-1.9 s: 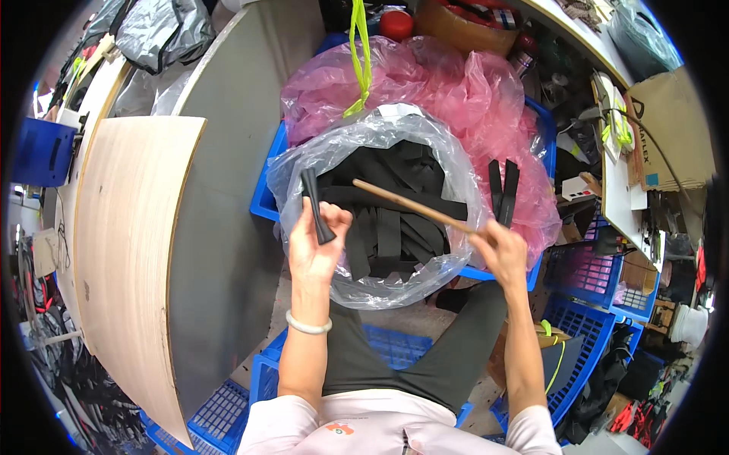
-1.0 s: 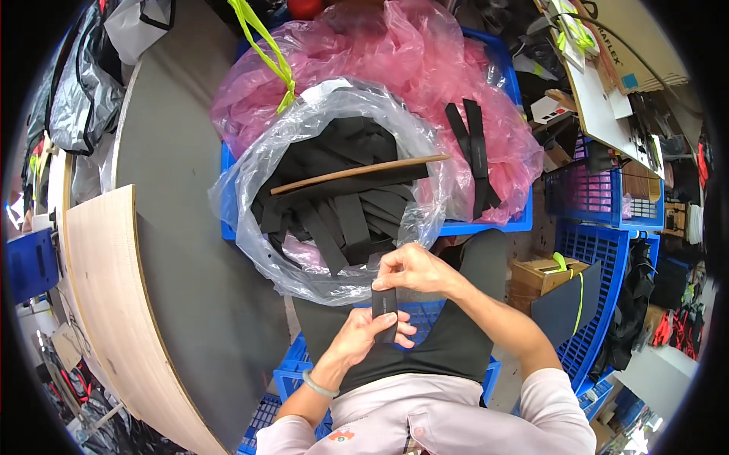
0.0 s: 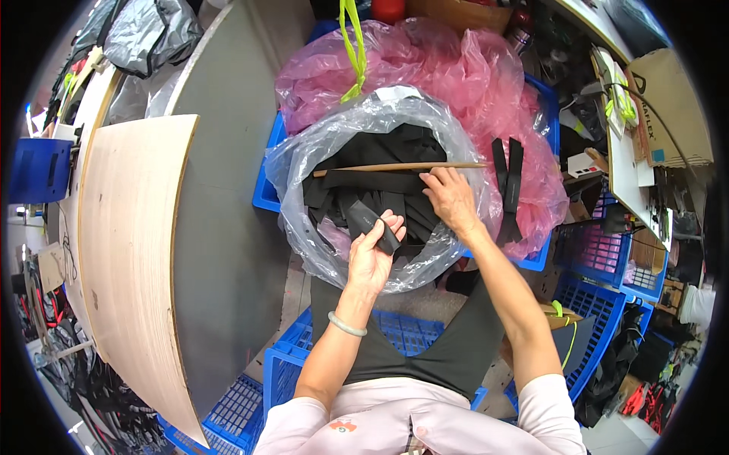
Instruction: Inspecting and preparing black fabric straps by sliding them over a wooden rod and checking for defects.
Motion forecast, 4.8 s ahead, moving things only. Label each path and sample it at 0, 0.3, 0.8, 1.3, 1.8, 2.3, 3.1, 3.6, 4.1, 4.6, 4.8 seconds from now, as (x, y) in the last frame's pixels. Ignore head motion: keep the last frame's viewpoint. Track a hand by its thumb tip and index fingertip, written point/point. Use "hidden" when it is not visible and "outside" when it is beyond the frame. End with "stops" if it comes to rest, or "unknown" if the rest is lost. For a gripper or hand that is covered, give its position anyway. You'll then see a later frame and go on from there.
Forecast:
short black fabric sleeve: (374, 226) (366, 228) (378, 206) (385, 205) (431, 275) (423, 290) (422, 292) (411, 267) (404, 253) (425, 276) (449, 301)
long black strap: hidden hidden hidden (545, 237) (483, 290) (464, 307) (480, 310) (443, 296) (427, 293) (436, 314) (449, 311)
left hand: (377, 222)/(390, 217) (373, 223)/(381, 215) (386, 203)/(394, 198) (393, 204)/(401, 199) (443, 277)/(450, 267) (436, 293)/(446, 283) (430, 279)/(429, 275) (438, 272)/(434, 253) (430, 253)/(427, 245) (455, 268)/(462, 264) (474, 317)/(476, 312)
right hand: (427, 193)/(425, 178) (401, 196)/(405, 179) (410, 184)/(408, 178) (550, 212)/(551, 203) (483, 300)/(490, 291) (453, 316)/(466, 297) (453, 318)/(463, 314) (420, 313)/(421, 283) (416, 300)/(417, 280) (426, 323)/(436, 308) (492, 338)/(504, 292)

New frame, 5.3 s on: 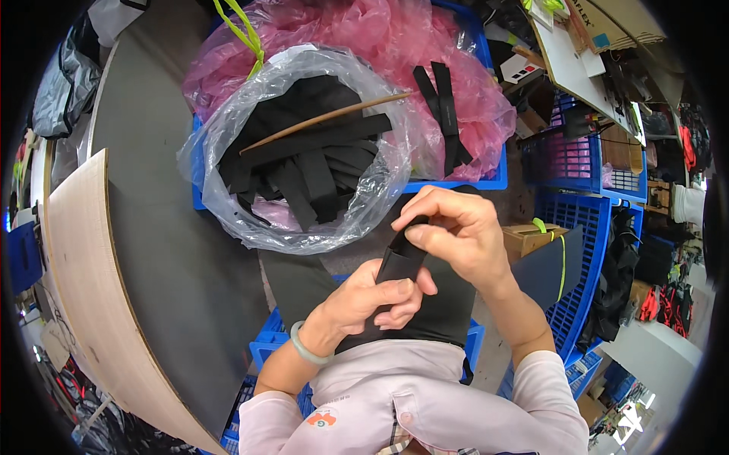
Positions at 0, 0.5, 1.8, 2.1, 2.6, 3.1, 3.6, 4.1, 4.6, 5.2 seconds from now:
short black fabric sleeve: (398, 273) (329, 216) (319, 226) (333, 227) (351, 223) (401, 266) (397, 271) (399, 287) (390, 296) (394, 252)
long black strap: (410, 233) (374, 277) (389, 309) (385, 285) (390, 275) (400, 268) (411, 259) (422, 289) (398, 298) (395, 235)
left hand: (409, 286)/(430, 287) (342, 206)/(348, 195) (295, 201)/(322, 209) (353, 211)/(353, 216) (380, 218)/(384, 211) (433, 274)/(436, 263) (426, 286)/(410, 265) (406, 279)/(395, 270) (420, 303)/(403, 289) (412, 264)/(423, 269)
right hand: (417, 237)/(404, 228) (385, 282)/(395, 280) (368, 279)/(362, 262) (372, 295)/(369, 262) (373, 284)/(372, 259) (448, 294)/(449, 264) (414, 288)/(418, 249) (412, 301)/(414, 278) (414, 291)/(409, 276) (414, 139)/(413, 151)

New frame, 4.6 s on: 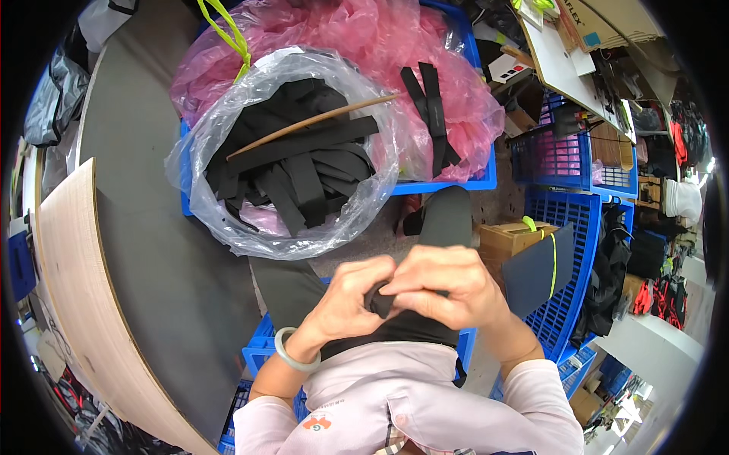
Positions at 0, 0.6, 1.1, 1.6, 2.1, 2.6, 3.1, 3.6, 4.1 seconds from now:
short black fabric sleeve: (379, 300) (381, 256) (385, 227) (436, 126) (430, 113) stops
long black strap: (387, 303) (382, 240) (384, 217) (436, 126) (431, 117) stops
short black fabric sleeve: hidden hidden hidden hidden hidden hidden (289, 182) (347, 249) (350, 239)
left hand: (409, 307)/(392, 294) (400, 269)/(411, 274) (409, 238)/(425, 239) (391, 200)/(393, 194) (267, 187)/(264, 186) (315, 190)/(306, 192) (305, 195)/(282, 175) (356, 257)/(335, 234) (368, 268)/(341, 238)
right hand: (402, 297)/(396, 282) (399, 143)/(398, 155) (395, 214)/(417, 218) (439, 118)/(438, 113) (353, 137)/(353, 131) (334, 120)/(338, 115) (308, 185)/(304, 178) (373, 225)/(364, 236) (372, 245)/(370, 233)

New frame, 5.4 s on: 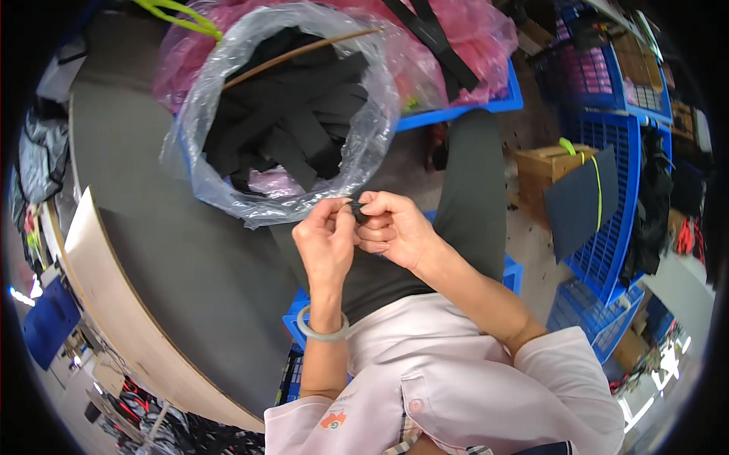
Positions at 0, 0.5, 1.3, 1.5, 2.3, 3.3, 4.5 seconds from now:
short black fabric sleeve: (358, 210) (389, 198) (366, 162) (362, 162) (370, 193) (358, 197) (359, 191)
left hand: (346, 205)/(349, 201) (378, 193)/(384, 194) (351, 185)/(364, 176) (349, 185)/(361, 181) (345, 177)/(353, 199) (342, 205)/(346, 186) (342, 217)/(346, 192)
right hand: (367, 204)/(376, 208) (375, 179)/(395, 202) (394, 173)/(398, 148) (385, 198)/(374, 161) (377, 195)/(365, 156) (372, 187)/(362, 172) (368, 207)/(379, 187)

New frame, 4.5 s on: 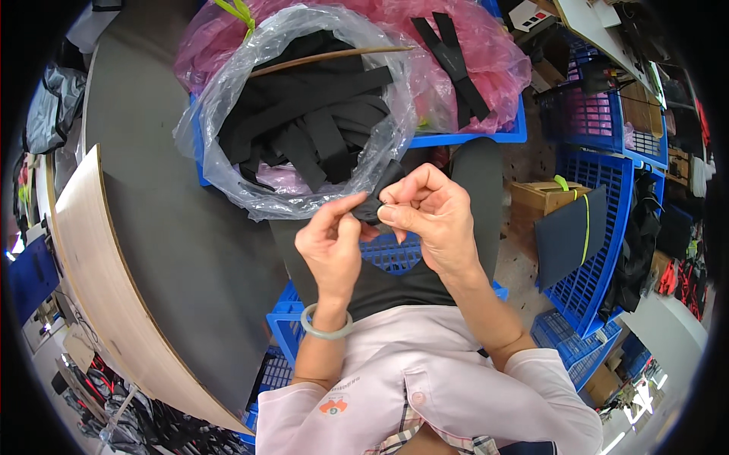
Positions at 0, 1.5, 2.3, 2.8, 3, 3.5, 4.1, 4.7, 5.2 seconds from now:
short black fabric sleeve: (378, 196) (373, 188) (365, 197) (363, 200) (352, 199) (326, 187) (341, 193) (335, 193) (320, 190)
left hand: (355, 218)/(363, 195) (360, 208)/(372, 179) (331, 189)/(337, 182) (328, 194)/(341, 176) (316, 179)/(349, 181) (338, 170)/(359, 185) (330, 156)/(338, 186) (335, 166)/(337, 190) (289, 150)/(313, 176)
right hand: (387, 211)/(398, 194) (405, 181)/(406, 164) (383, 213)/(377, 211) (383, 197)/(367, 216) (365, 208)/(355, 221) (344, 199)/(343, 237) (353, 210)/(358, 211) (365, 210)/(349, 200) (366, 229)/(339, 203)

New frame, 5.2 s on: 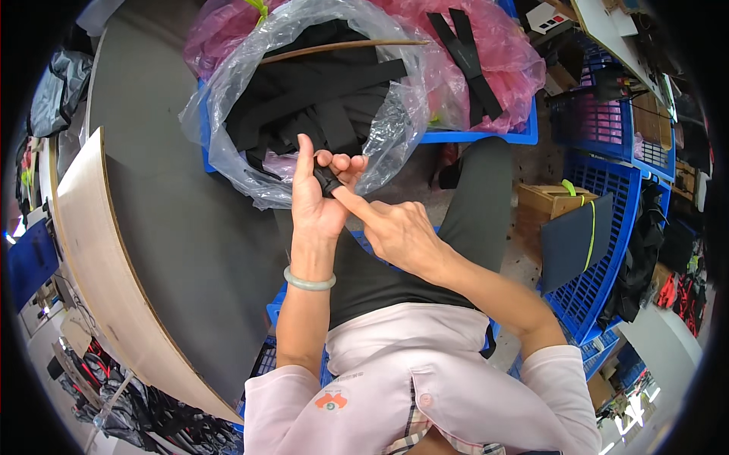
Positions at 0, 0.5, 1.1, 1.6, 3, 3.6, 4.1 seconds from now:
wooden rod: (341, 45) (341, 45) (341, 45) (344, 50) (308, 170) (326, 153) (341, 112)
short black fabric sleeve: (327, 180) (325, 183) (331, 166) (285, 142) (257, 146) (273, 119) (276, 164)
left hand: (296, 138)/(321, 166) (291, 146)/(318, 169) (324, 125)/(330, 154) (256, 118)/(276, 131) (243, 148)/(305, 157) (256, 128)/(270, 143) (277, 171)/(268, 189)
right hand: (372, 222)/(346, 194) (374, 229)/(339, 199) (345, 193)/(339, 179) (390, 54)/(391, 43) (402, 227)/(389, 220) (401, 222)/(387, 222) (356, 122)/(348, 105)

